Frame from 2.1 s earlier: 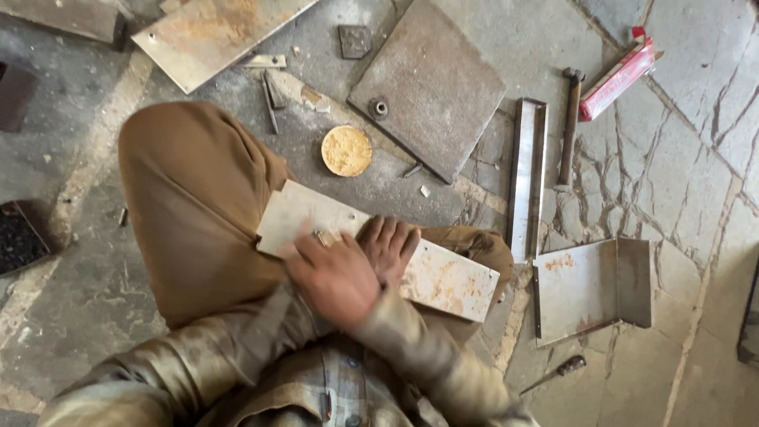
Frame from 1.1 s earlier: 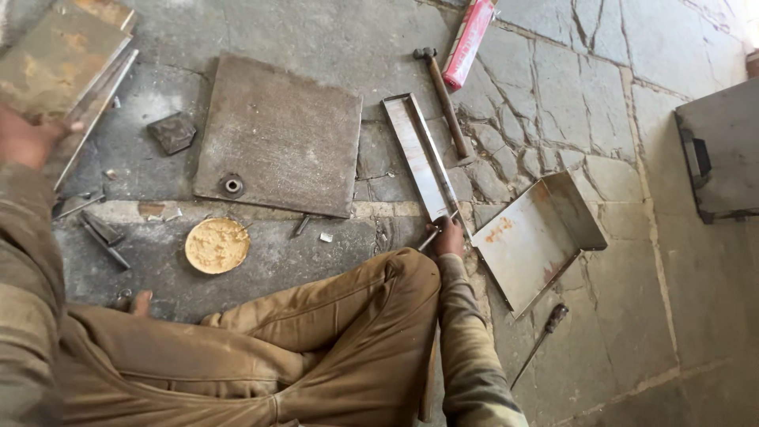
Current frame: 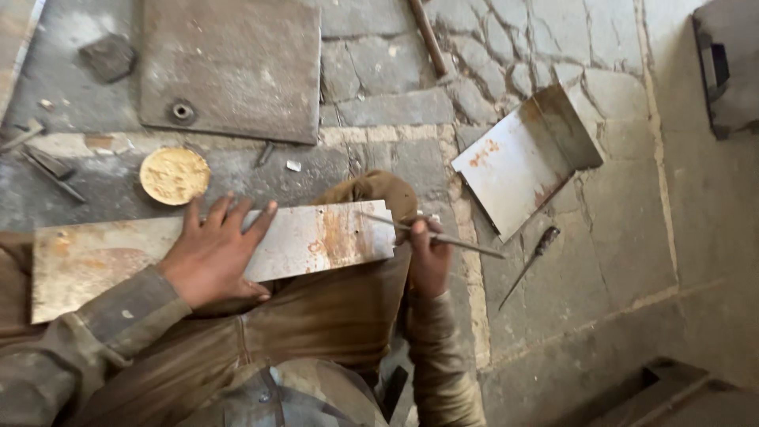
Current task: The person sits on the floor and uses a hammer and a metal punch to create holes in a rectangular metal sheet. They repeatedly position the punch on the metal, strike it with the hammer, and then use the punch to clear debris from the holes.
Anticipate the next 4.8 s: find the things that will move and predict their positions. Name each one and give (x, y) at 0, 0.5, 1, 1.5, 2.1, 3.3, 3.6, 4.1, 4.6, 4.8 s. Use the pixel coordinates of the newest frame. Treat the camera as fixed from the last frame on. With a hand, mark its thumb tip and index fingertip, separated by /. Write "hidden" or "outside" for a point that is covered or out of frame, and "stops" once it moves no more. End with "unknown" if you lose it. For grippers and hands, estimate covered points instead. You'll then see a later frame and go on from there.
long rusty metal sheet with folded edge: (213, 255) (204, 260) (208, 260) (208, 267) (216, 268) (222, 265) (216, 261) (224, 255) (246, 241) (253, 242)
thin round metal punch rod: (432, 235) (422, 242) (412, 257) (380, 261) (379, 262) (303, 260) (340, 197) (350, 256) (346, 191) (314, 190)
left hand: (266, 296)/(274, 198) (278, 279)/(290, 198) (278, 272)/(290, 198) (278, 279)/(293, 207) (276, 276)/(288, 208) (271, 253)/(290, 209) (273, 260)/(291, 207) (271, 257)/(291, 208) (290, 244)/(294, 210) (294, 246)/(292, 213)
right hand: (424, 219)/(408, 222) (421, 230)/(404, 236) (398, 231)/(392, 238) (374, 248)/(367, 249) (377, 250)/(371, 253) (316, 233)/(315, 232) (342, 190)/(333, 195) (346, 219)/(342, 228) (307, 187)/(299, 193) (290, 189)/(281, 198)

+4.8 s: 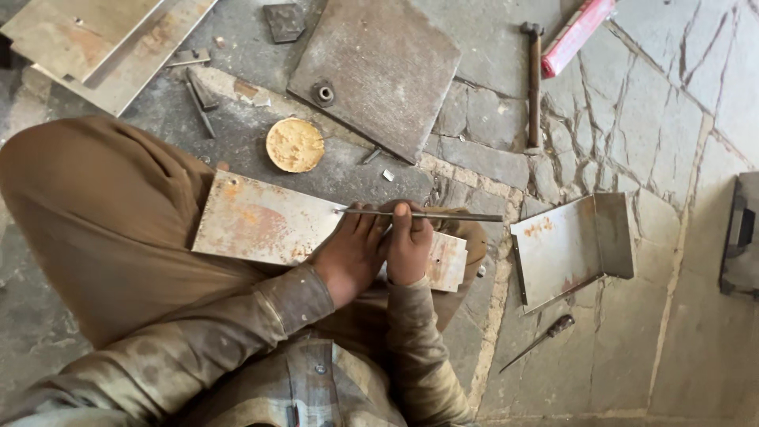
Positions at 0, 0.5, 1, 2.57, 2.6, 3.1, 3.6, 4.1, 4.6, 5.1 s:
long rusty metal sheet with folded edge: (330, 234) (328, 237) (331, 237) (348, 247) (350, 246) (326, 244) (344, 276) (344, 276) (357, 292) (388, 315)
thin round metal punch rod: (421, 215) (326, 192) (312, 179) hidden hidden hidden hidden (474, 331) (490, 371) (490, 371)
dark rectangular iron block: hidden hidden hidden outside outside outside outside outside (240, 114) (374, 114)
left hand: (380, 255)/(389, 226) (380, 258)/(385, 229) (378, 255)/(386, 232) (397, 265)/(408, 240) (397, 267)/(412, 244) (376, 253)/(388, 228) (329, 258)/(343, 185) (158, 62)/(141, 10) (239, 121)/(228, 79) (351, 123)/(356, 97)
right hand: (401, 206)/(387, 209) (319, 190)/(322, 192) (334, 188)/(334, 189) (272, 233)/(267, 237) (278, 217)/(272, 221) (243, 213)/(233, 209) (515, 268)/(520, 257) (481, 331)/(488, 325) (374, 319)/(350, 300) (400, 339)/(382, 323)

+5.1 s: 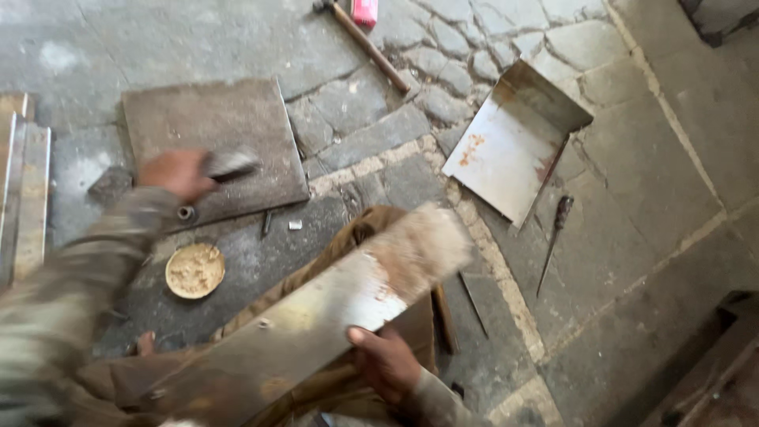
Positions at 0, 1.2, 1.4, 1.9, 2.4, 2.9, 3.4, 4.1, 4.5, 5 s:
long rusty metal sheet with folded edge: (302, 326) (172, 215) (157, 139) (179, 147) (162, 164) (157, 173) (160, 177) (218, 150) (235, 137) (236, 136)
ball-peen hammer with wooden handle: (444, 311) hidden hidden hidden (378, 214) (370, 168) (346, 160) (352, 159) (422, 146) (337, 158)
dark rectangular iron block: (223, 167) (251, 161) stops
left hand: (213, 187)/(205, 165) (257, 233)/(329, 211) (224, 184)/(269, 128) (257, 182)/(277, 128) (239, 179)/(251, 129) (238, 176)/(250, 130) (240, 179)/(250, 130) (267, 177)/(265, 119) (287, 160)/(283, 105) (287, 162)/(281, 104)
right hand: (359, 332)/(348, 326) (274, 88)/(251, 89) (480, 103)/(482, 102) (472, 237)/(484, 215) (363, 227)/(378, 192) (344, 182)/(350, 146) (335, 182)/(338, 141) (340, 185)/(349, 142) (365, 172)/(375, 130) (339, 184)/(332, 145)

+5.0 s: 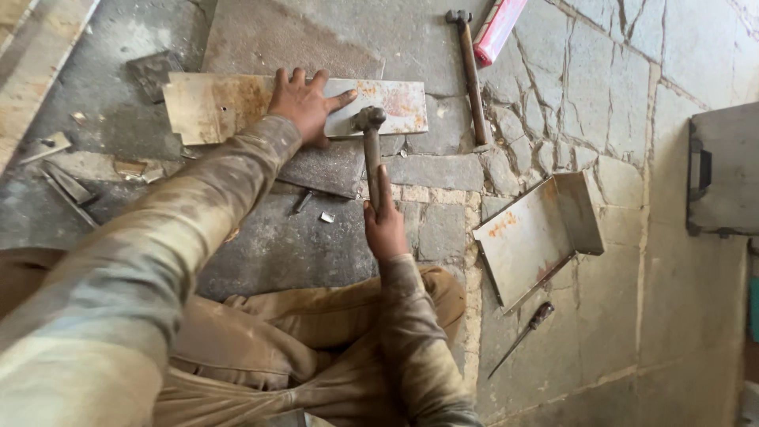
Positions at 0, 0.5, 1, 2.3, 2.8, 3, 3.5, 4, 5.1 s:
rusty notched metal sheet with holes: (14, 24) (14, 24) (14, 24) (14, 24) (14, 24) (14, 24) (14, 24) (14, 24) (247, 161)
long rusty metal sheet with folded edge: (296, 108) (309, 107) (322, 112) (349, 125) (346, 123) (359, 119) (435, 101) (435, 111) (435, 111)
ball-peen hammer with wooden handle: (374, 172) (375, 179) (358, 184) (364, 182) (325, 172) (339, 238) (329, 329) (335, 292) (402, 238)
left hand: (327, 154)/(352, 94) (255, 149)/(264, 71) (265, 155)/(283, 81) (296, 171)/(283, 94) (292, 172)/(280, 94) (299, 168)/(304, 95) (420, 168)/(411, 163) (144, 23)/outside (264, 180)/(292, 115)
right hand: (369, 204)/(386, 166) (362, 204)/(385, 167) (353, 216)/(370, 177) (342, 214)/(362, 172) (326, 212)/(337, 168) (332, 267)/(351, 229) (319, 302)/(319, 268) (338, 290)/(334, 263) (385, 259)/(410, 228)

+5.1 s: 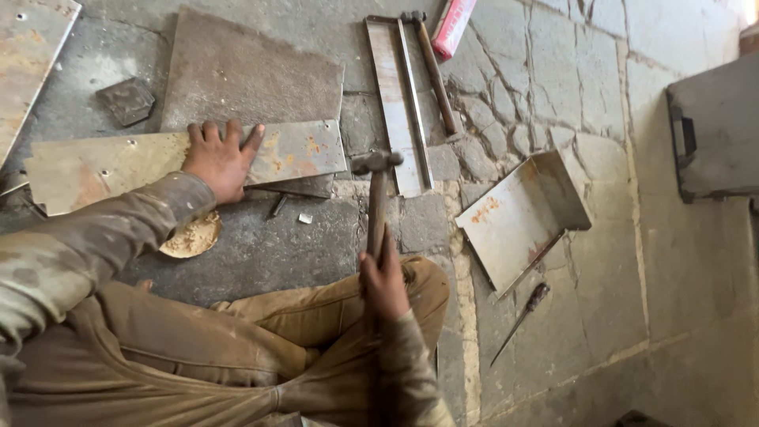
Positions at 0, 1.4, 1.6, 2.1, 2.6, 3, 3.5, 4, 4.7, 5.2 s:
rusty notched metal sheet with holes: (187, 164) (198, 174) (211, 174) (212, 167) (236, 169) (298, 160) (299, 158) (311, 153) (304, 145) (316, 150)
ball-peen hammer with wooden handle: (376, 231) (356, 192) (395, 155) (358, 172) (321, 187) (386, 149) (336, 174) (314, 174) (316, 193) (313, 190)
left hand: (239, 193)/(258, 129) (230, 138)/(226, 135) (245, 143)/(241, 139) (246, 140)/(243, 139) (191, 137)/(175, 139) (252, 146)/(248, 141) (257, 147)/(247, 145) (264, 171)/(243, 126) (261, 190)/(250, 115) (264, 187)/(254, 115)
right hand: (361, 254)/(383, 221) (349, 211)/(370, 168) (370, 211)/(403, 175) (341, 218)/(362, 175) (321, 220)/(329, 178) (359, 207)/(379, 171) (332, 215)/(348, 170) (316, 212)/(322, 169) (324, 217)/(336, 177) (317, 226)/(325, 182)

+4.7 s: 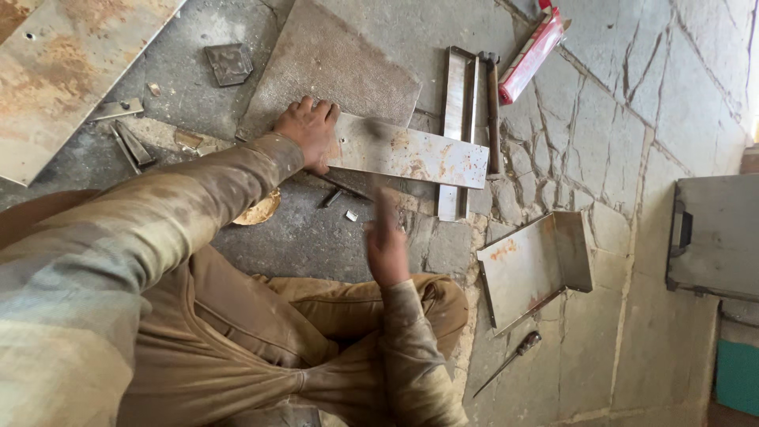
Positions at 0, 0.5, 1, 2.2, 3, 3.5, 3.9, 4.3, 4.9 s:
rusty notched metal sheet with holes: (391, 149) (396, 155) (437, 136) (456, 102) stops
rusty notched metal sheet with holes: (69, 69) (69, 69) (69, 69) (76, 28) (326, 141) (308, 129) (308, 133) (318, 147) (314, 142)
ball-peen hammer with wooden handle: (382, 196) (375, 191) (355, 280) (364, 280) (411, 252) (405, 204) (401, 206) (410, 216) (406, 208)
left hand: (321, 177)/(331, 105) (324, 175)/(335, 106) (374, 172)/(382, 133) (181, 40)/outside (333, 171)/(361, 114) (332, 172)/(364, 115) (332, 177)/(362, 120) (336, 186)/(360, 124) (335, 192)/(361, 130)
right hand: (382, 219)/(406, 186) (368, 226)/(391, 187) (355, 276)/(364, 253) (366, 276)/(360, 276) (396, 264)/(428, 237) (403, 228)/(429, 200) (390, 230)/(418, 201) (396, 229)/(432, 201) (392, 230)/(421, 200)

